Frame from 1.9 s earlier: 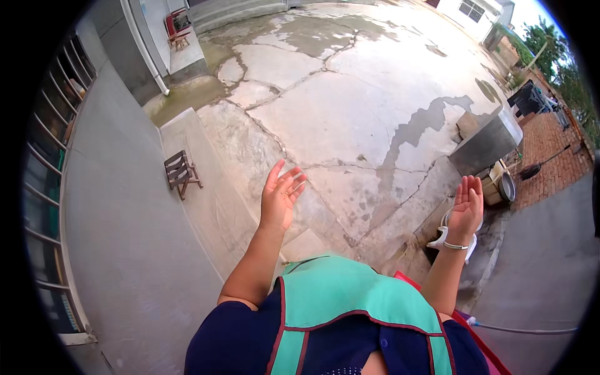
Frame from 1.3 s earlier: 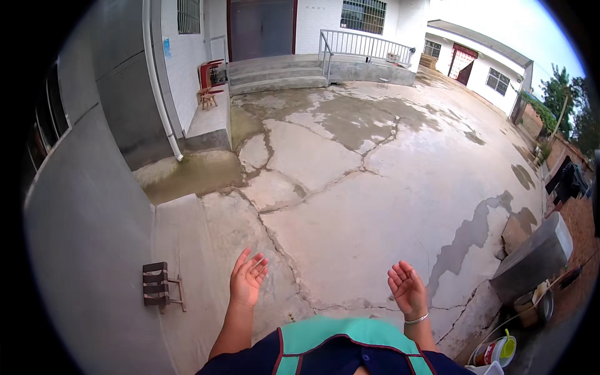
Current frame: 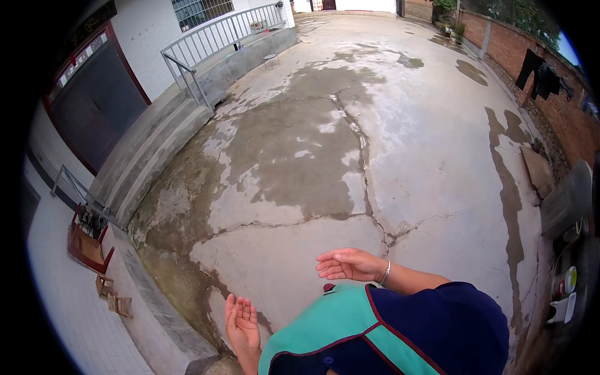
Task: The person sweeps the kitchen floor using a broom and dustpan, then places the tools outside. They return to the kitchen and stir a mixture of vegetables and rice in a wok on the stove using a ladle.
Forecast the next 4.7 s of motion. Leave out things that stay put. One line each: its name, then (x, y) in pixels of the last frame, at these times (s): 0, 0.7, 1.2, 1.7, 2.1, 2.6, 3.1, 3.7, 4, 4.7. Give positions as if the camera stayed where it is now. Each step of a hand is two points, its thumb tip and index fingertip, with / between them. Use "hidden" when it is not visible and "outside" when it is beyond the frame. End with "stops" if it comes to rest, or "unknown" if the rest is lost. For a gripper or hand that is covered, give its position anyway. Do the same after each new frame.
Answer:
left hand: (230, 311)/(227, 296) (129, 182)/(131, 179) (109, 192)/(109, 193) (108, 159)/(109, 159) (110, 153)/(111, 153) (109, 131)/(111, 131) (106, 118)/(107, 118) (96, 112)/(97, 113) (99, 105)/(100, 105) (103, 104)/(103, 105)
right hand: (334, 255)/(319, 261) (170, 146)/(167, 153) (137, 132)/(136, 138) (132, 129)/(131, 132) (125, 125)/(125, 128) (120, 114)/(119, 117) (115, 103)/(114, 104) (104, 99)/(103, 101) (104, 96)/(103, 98) (101, 101)/(101, 102)

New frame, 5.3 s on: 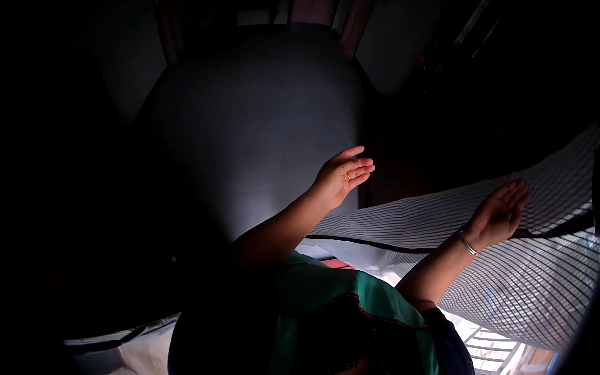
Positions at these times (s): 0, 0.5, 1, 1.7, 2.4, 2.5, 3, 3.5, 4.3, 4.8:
grey long-handled broom: hidden hidden (111, 110) (111, 110) (111, 110) (114, 110) (120, 91) (134, 79) (180, 66) (210, 134)
grey long-handled dustpan: hidden (137, 128) (137, 128) (137, 128) (127, 125) (132, 127) (126, 127) (157, 102) (207, 133) (250, 194)
grey striped mesh door curtain: (502, 258) hidden hidden hidden (334, 305) stops
left hand: (359, 163)/(364, 151) (250, 64)/(255, 60) (177, 56)/(178, 56) (139, 57)/(139, 59) (117, 92)/(115, 95) (116, 93)/(115, 96) (120, 80)/(115, 82) (138, 68)/(135, 72) (191, 46)/(196, 41) (223, 140)/(227, 147)
right hand: (517, 203)/(522, 183) (313, 37)/(311, 31) (210, 31)/(207, 31) (149, 49)/(148, 52) (117, 97)/(115, 100) (115, 102)/(114, 105) (120, 85)/(119, 87) (138, 67)/(136, 71) (186, 57)/(186, 61) (223, 104)/(229, 118)

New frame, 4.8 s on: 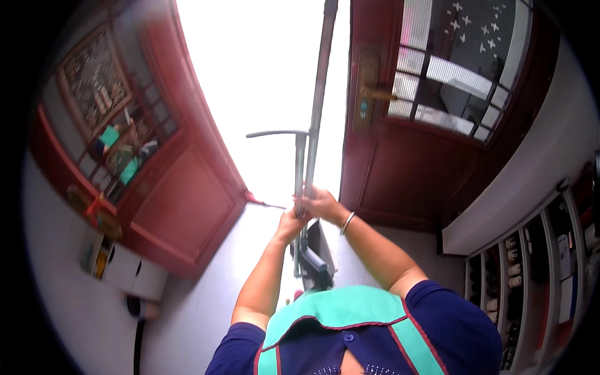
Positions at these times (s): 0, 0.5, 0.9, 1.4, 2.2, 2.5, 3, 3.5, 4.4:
grey long-handled broom: (311, 164) (325, 100) (327, 74) (340, 58) (349, 52) (349, 46) (367, 60) stops
grey long-handled dustpan: (314, 251) (306, 201) (307, 164) (327, 124) (356, 93) (356, 89) (358, 96) (375, 91) (363, 84)
grey striped mesh door curtain: (262, 98) (262, 98) (304, 33) (294, 41) (418, 58) (418, 58) hidden hidden hidden
left hand: (312, 212)/(310, 211) (312, 135)/(311, 137) (316, 104)/(318, 102) (334, 74)/(333, 76) (349, 51)/(349, 50) (350, 46)/(350, 45) (359, 68)/(359, 67) (364, 58)/(365, 55) (359, 59)/(357, 58)
right hand: (297, 197)/(296, 191) (306, 115)/(308, 117) (312, 81)/(317, 83) (330, 61)/(334, 61) (360, 69)/(361, 71) (358, 47)/(360, 47) (361, 51)/(361, 51) (366, 65)/(366, 65) (367, 60)/(367, 59)

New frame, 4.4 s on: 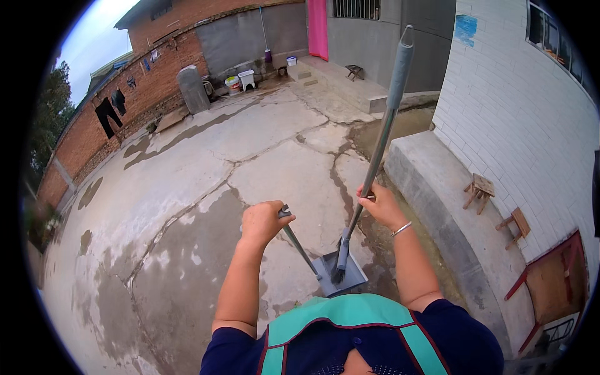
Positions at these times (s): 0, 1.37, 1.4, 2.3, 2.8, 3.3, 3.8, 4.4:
grey long-handled broom: (363, 197) (294, 76) (294, 75) (295, 56) (292, 54) (291, 54) (301, 44) (312, 35)
grey long-handled dustpan: (337, 272) (275, 69) (275, 67) (280, 52) (280, 50) (280, 45) (293, 38) (308, 27)
left hand: (296, 216)/(280, 214) (263, 76)/(263, 75) (263, 75)/(263, 74) (270, 57)/(270, 56) (272, 53)/(272, 53) (271, 47)/(271, 46) (279, 38)/(280, 37) (300, 30)/(300, 29)
right hand: (357, 202)/(355, 191) (295, 79)/(295, 80) (295, 78)/(295, 78) (293, 59)/(294, 60) (291, 54)/(293, 55) (290, 55)/(290, 55) (299, 44)/(301, 45) (309, 36)/(312, 37)

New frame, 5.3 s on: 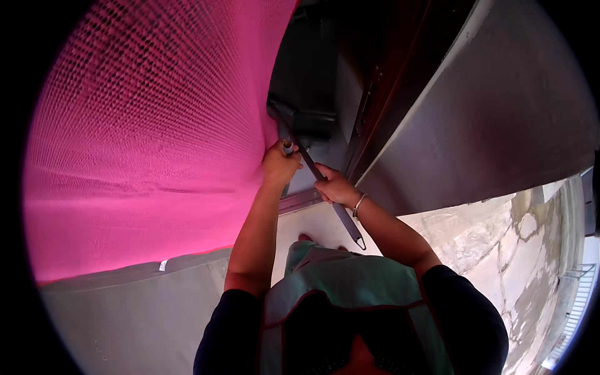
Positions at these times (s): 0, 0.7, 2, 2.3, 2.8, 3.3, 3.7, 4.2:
grey long-handled broom: (310, 164) (286, 52) (270, 21) (288, 5) (277, 6) (283, 6) (281, 3) (305, 11)
grey long-handled dustpan: (309, 127) (260, 38) (261, 9) (265, 1) outside outside stops
pink door curtain: (159, 141) (156, 125) hidden hidden hidden hidden hidden hidden
left hand: (294, 153)/(292, 149) (229, 50)/(227, 50) (232, 10)/(233, 10) (239, 2)/(240, 2) outside outside stops
right hand: (317, 184)/(313, 166) (279, 57)/(282, 56) (275, 26)/(276, 27) (291, 11)/(293, 12) (279, 9)/(281, 10) (289, 7)/(291, 8) (286, 4)/(287, 6) (304, 11)/(307, 14)

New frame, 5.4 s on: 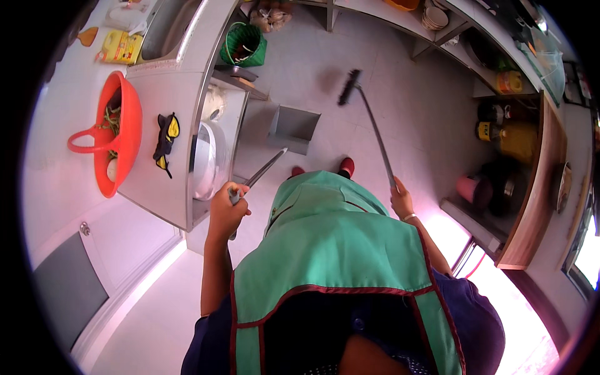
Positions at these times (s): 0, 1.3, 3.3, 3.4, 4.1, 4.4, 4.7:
grey long-handled broom: (377, 134) (319, 66) (342, 103) (343, 106) (437, 159) (455, 86) (459, 83)
grey long-handled dustpan: (292, 129) (300, 71) (327, 86) (327, 87) (456, 97) (482, 89) (482, 77)
left hand: (240, 201)/(239, 197) (223, 119)/(222, 117) (239, 68)/(243, 65) (240, 69)/(243, 65) (405, 43)/(409, 42) (445, 36)/(450, 36) (451, 21)/(455, 22)
right hand: (390, 185)/(391, 176) (342, 102)/(342, 94) (338, 153)/(344, 146) (338, 152)/(344, 145) (406, 191)/(409, 192) (442, 103)/(444, 104) (441, 96)/(443, 99)

